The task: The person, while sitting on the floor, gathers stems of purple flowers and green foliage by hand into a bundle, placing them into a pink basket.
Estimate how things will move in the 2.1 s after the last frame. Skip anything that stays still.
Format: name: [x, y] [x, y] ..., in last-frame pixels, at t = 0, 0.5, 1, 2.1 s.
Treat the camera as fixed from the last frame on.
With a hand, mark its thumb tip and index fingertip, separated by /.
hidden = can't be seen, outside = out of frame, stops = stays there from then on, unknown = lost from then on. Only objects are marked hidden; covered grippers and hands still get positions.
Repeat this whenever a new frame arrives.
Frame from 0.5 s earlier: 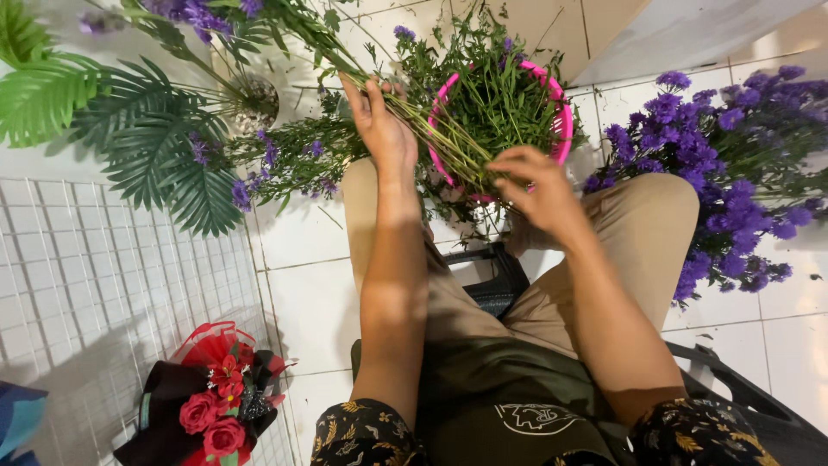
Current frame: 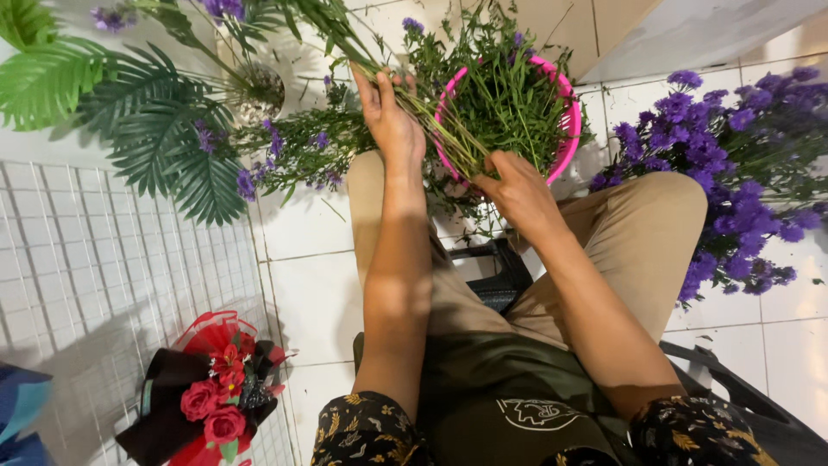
bunch of long-stemmed purple flowers: [366, 67] [397, 68] [491, 63] [466, 65]
left hand: [379, 78]/[351, 62] [396, 74]/[373, 51] [487, 100]/[475, 67] [468, 93]/[450, 66]
right hand: [471, 188]/[487, 188] [543, 171]/[541, 121] [500, 102]/[502, 80] [497, 133]/[492, 124]

